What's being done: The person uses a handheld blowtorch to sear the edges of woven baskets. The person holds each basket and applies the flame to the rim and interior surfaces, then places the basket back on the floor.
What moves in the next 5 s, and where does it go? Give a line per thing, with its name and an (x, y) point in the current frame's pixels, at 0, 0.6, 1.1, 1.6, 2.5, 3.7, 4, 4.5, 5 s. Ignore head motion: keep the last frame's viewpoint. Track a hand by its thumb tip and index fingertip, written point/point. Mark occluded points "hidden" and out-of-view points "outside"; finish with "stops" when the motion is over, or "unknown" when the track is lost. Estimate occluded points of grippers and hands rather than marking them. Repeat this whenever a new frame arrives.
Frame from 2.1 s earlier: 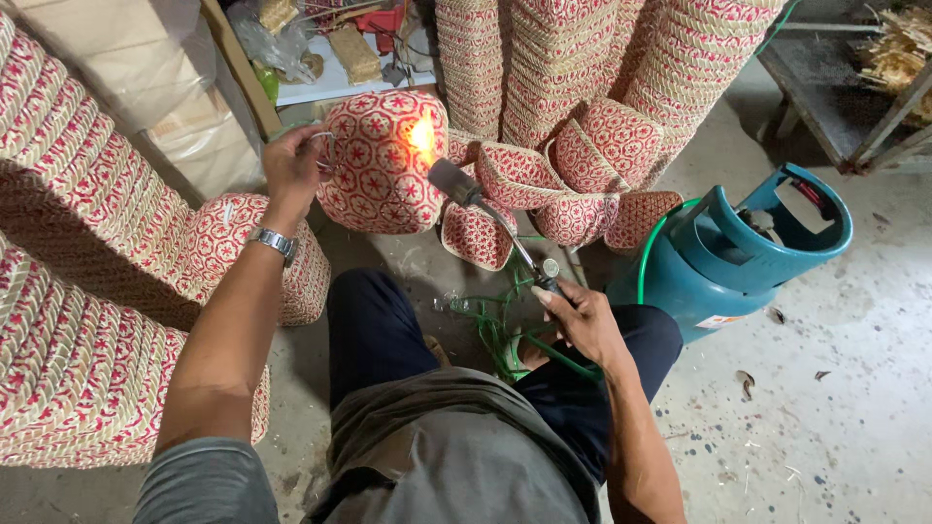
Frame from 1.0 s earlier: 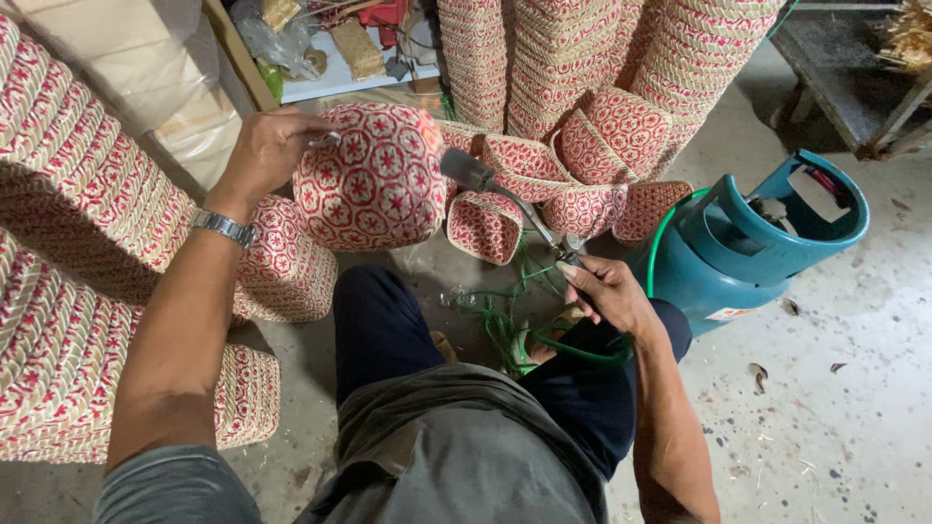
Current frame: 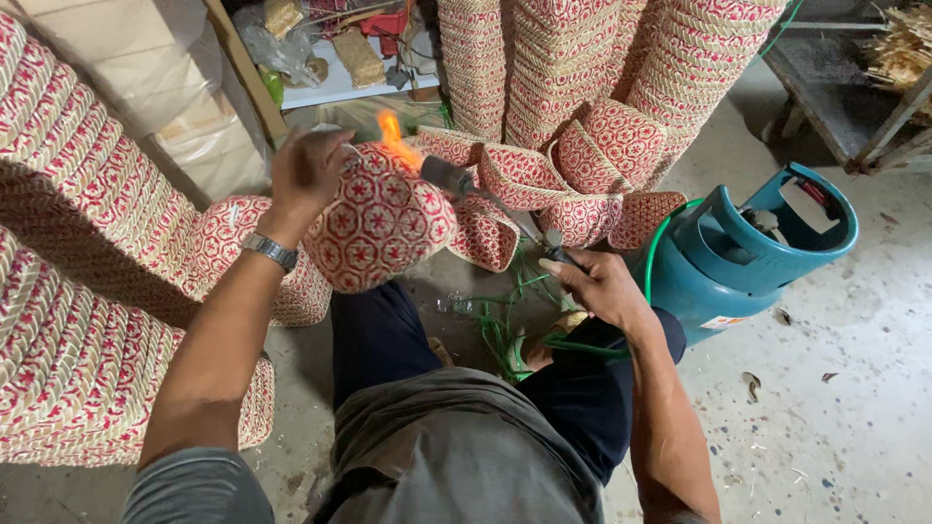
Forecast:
handheld gas blowtorch: (513, 218) (546, 184) (569, 177) (504, 202) (493, 241) (512, 215) (504, 217) (482, 248) (520, 226)
red and cream woven basket with loop: (379, 215) (410, 197) (474, 237) (479, 296) (372, 164) (330, 153) (325, 151) (350, 154) (331, 128)
left hand: (343, 148)/(349, 133) (364, 158)/(362, 148) (406, 252)/(408, 249) (464, 289)/(473, 226) (321, 184)/(334, 182) (248, 182)/(275, 162) (254, 188)/(278, 160) (284, 192)/(310, 168) (251, 170)/(280, 146)
right hand: (551, 266)/(556, 276) (532, 262)/(540, 274) (535, 246)/(533, 251) (515, 281)/(517, 275) (535, 290)/(542, 279) (556, 274)/(565, 295) (547, 280)/(554, 291) (533, 296)/(539, 289) (564, 285)/(569, 310)

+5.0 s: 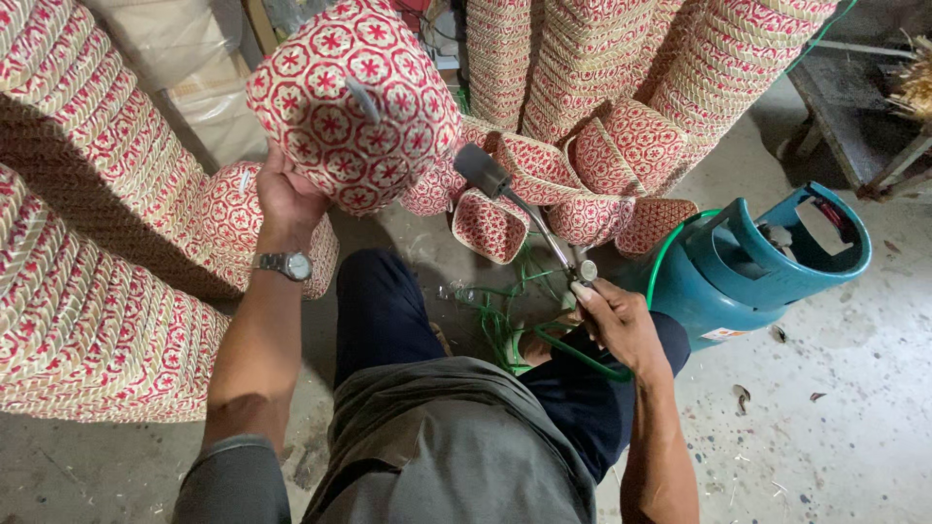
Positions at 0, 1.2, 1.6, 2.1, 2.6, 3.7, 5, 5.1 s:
handheld gas blowtorch: (540, 226) (572, 205) (597, 200) (639, 204) (621, 183) (652, 178) (568, 194) (577, 194)
red and cream woven basket with loop: (357, 105) (432, 131) (460, 123) (475, 87) (535, 163) (535, 258) (496, 180) (492, 178)
left hand: (271, 139)/(302, 117) (370, 116)/(375, 123) (421, 138)/(417, 152) (476, 172)/(478, 164) (518, 244)/(523, 238) (485, 226)/(481, 238) (457, 212)/(448, 200) (454, 210)/(447, 198)
right hand: (579, 289)/(581, 315) (613, 267)/(610, 295) (629, 266)/(626, 295) (652, 274)/(648, 304) (609, 251)/(614, 267) (637, 243)/(644, 256) (577, 261)/(589, 251) (585, 258)/(596, 254)

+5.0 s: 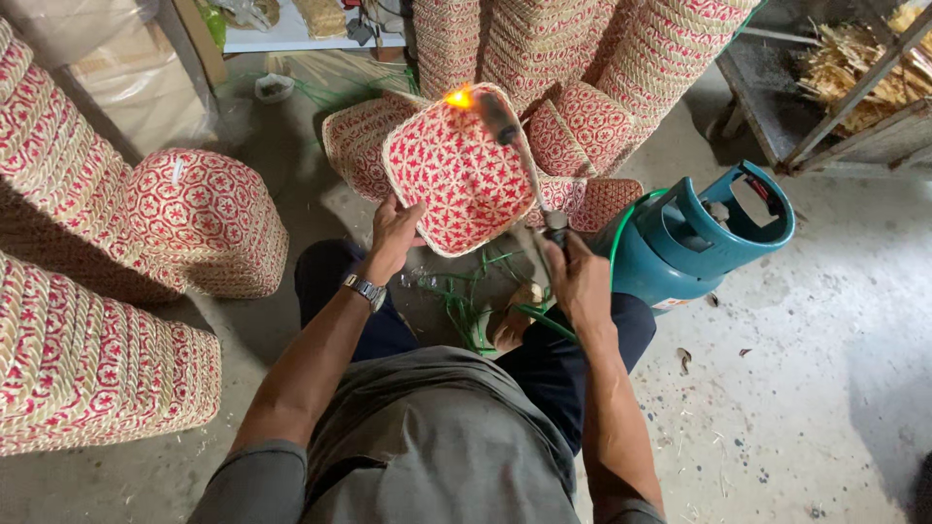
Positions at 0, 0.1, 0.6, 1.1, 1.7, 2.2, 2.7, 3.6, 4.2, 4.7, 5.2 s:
handheld gas blowtorch: (534, 182) (544, 181) (502, 198) (479, 221) (467, 237) (476, 234) (480, 239) (492, 223) (530, 216) (523, 202) (488, 204)
red and cream woven basket with loop: (460, 169) (456, 167) (459, 160) (450, 147) (393, 131) (371, 133) (346, 134) (400, 157) (389, 136) (405, 168) (425, 184)
left hand: (422, 203)/(411, 190) (419, 200)/(410, 187) (420, 213)/(423, 200) (412, 209)/(409, 190) (374, 206)/(356, 182) (366, 208)/(348, 187) (360, 206)/(352, 190) (387, 227)/(377, 210) (336, 174)/(347, 185) (345, 181)/(356, 203) (365, 180)/(369, 204)
right hand: (546, 248)/(556, 237) (553, 245)/(563, 240) (519, 252)/(528, 244) (516, 269)/(529, 262) (504, 281)/(521, 270) (504, 284)/(517, 267) (518, 292)/(532, 274) (514, 271)/(527, 259) (551, 282)/(564, 270) (540, 270)/(553, 265) (514, 267)/(524, 251)

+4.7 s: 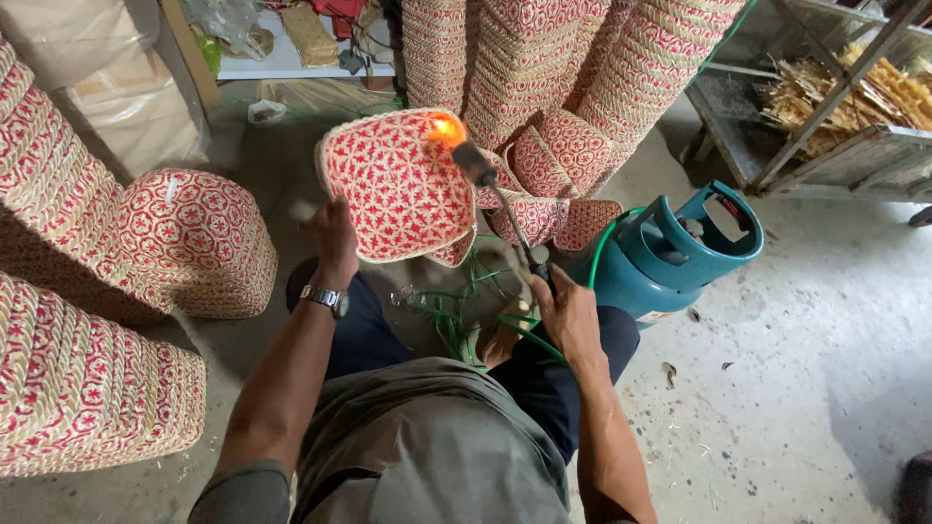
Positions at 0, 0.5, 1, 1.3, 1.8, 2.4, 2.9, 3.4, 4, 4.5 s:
handheld gas blowtorch: (511, 215) (478, 216) (539, 236) (545, 233) (549, 233) (509, 222) (533, 208) (517, 221) (544, 199) (529, 186)
red and cream woven basket with loop: (398, 185) (418, 200) (393, 180) (371, 185) (405, 199) (391, 151) (358, 146) (333, 137) (353, 148) (362, 147)
left hand: (340, 197)/(350, 218) (359, 196)/(363, 219) (344, 136)/(343, 120) (370, 113)/(377, 102) (385, 144)/(392, 125) (367, 148)/(375, 135) (281, 139)/(289, 126) (255, 154)/(280, 132) (260, 145)/(275, 132) (285, 126)/(293, 115)
right hand: (529, 279)/(540, 275) (503, 276)/(513, 262) (579, 292)/(579, 320) (580, 289)/(577, 315) (576, 291)/(580, 323) (546, 273)/(551, 298) (564, 254)/(568, 280) (561, 269)/(564, 296) (581, 251)/(576, 271) (570, 240)/(576, 265)

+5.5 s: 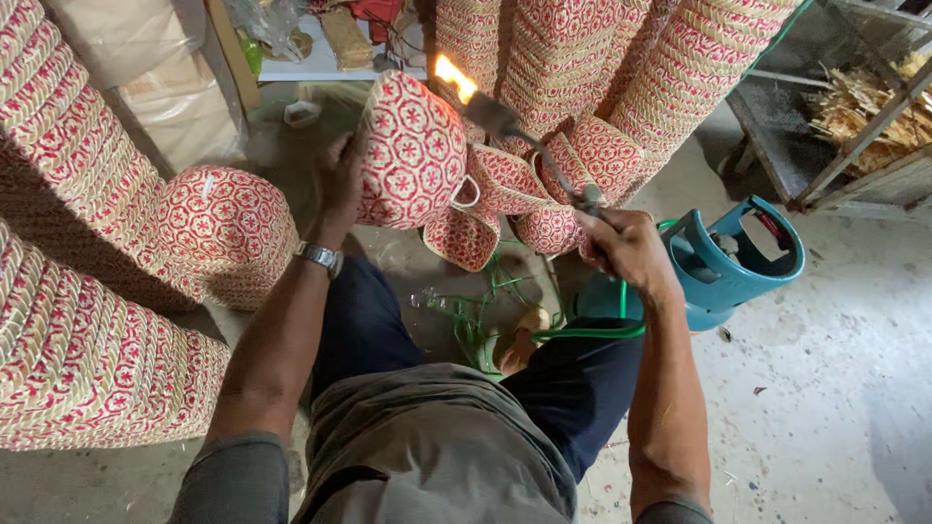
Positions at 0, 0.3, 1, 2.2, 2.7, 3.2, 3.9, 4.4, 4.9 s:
handheld gas blowtorch: (550, 163) (523, 184) (491, 168) (484, 175) (478, 172) (501, 163) (534, 144) (554, 135) (556, 136)
red and cream woven basket with loop: (409, 151) (382, 134) (201, 137) (209, 198) (203, 184) (206, 216) stops
red and cream woven basket: (505, 179) (505, 179) (505, 179) (505, 179) (505, 179) (505, 179) (505, 179) (488, 195) (470, 200)
left hand: (360, 133)/(368, 147) (342, 135)/(348, 140) (139, 168)/(133, 155) (168, 242)/(181, 242) (230, 189)/(151, 179) (226, 208)/(152, 212) (450, 250)/(446, 235) (487, 176)/(464, 172) (470, 201)/(473, 206)
right hand: (581, 220)/(588, 247) (564, 235)/(567, 256) (517, 218)/(517, 232) (508, 224)/(509, 247) (502, 223)/(502, 244) (516, 214)/(513, 233) (529, 195)/(531, 205) (547, 180)/(548, 189) (553, 180)/(554, 185)

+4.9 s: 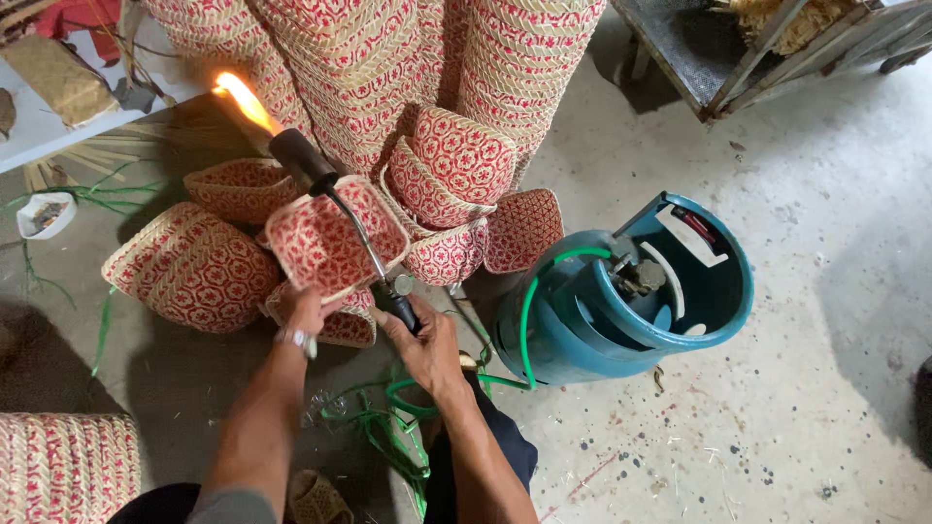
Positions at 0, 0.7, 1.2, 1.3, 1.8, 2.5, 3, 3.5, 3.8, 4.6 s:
handheld gas blowtorch: (361, 236) (377, 279) (313, 434) (298, 483) outside outside outside outside outside outside
red and cream woven basket: (336, 239) (215, 375) (48, 365) (6, 358) outside outside outside outside outside (132, 370)
left hand: (317, 283)/(327, 282) (264, 459)/(272, 444) outside/(79, 470) outside/(55, 491) outside/(82, 515) outside outside outside outside outside
right hand: (380, 317)/(389, 312) (403, 355)/(405, 349) outside/(386, 502) outside outside outside outside outside outside outside

